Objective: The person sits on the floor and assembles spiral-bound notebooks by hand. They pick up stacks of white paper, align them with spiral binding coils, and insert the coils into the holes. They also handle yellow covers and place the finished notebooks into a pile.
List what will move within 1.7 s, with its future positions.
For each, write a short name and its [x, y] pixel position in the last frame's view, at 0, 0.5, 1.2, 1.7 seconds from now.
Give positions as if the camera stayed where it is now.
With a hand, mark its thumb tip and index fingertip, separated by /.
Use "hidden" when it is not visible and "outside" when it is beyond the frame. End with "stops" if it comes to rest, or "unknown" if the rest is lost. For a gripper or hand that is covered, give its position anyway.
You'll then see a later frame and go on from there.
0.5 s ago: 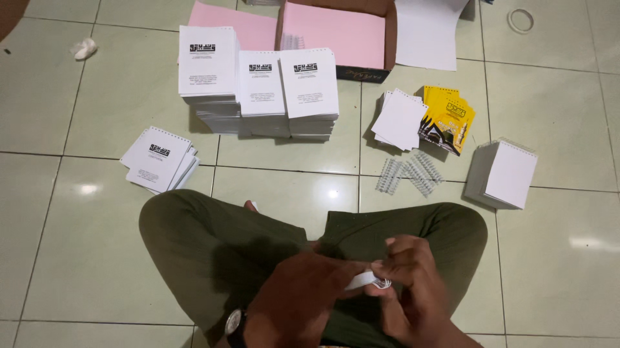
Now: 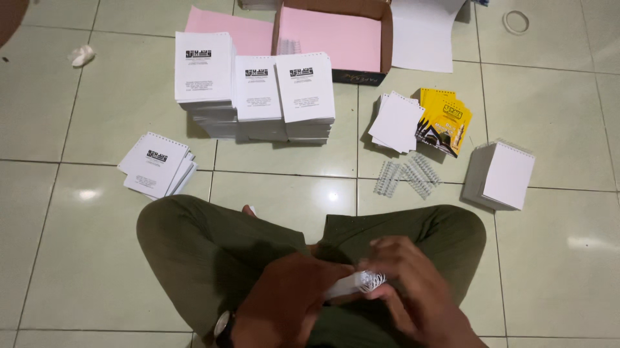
white spiral-bound notebook: [353, 285] [351, 286] [342, 282] [341, 280]
left hand: [349, 307]/[339, 303] [328, 299]/[353, 275] [320, 287]/[347, 268] [316, 286]/[334, 259]
right hand: [372, 289]/[364, 268] [371, 286]/[371, 264] [370, 280]/[372, 267] [368, 279]/[376, 262]

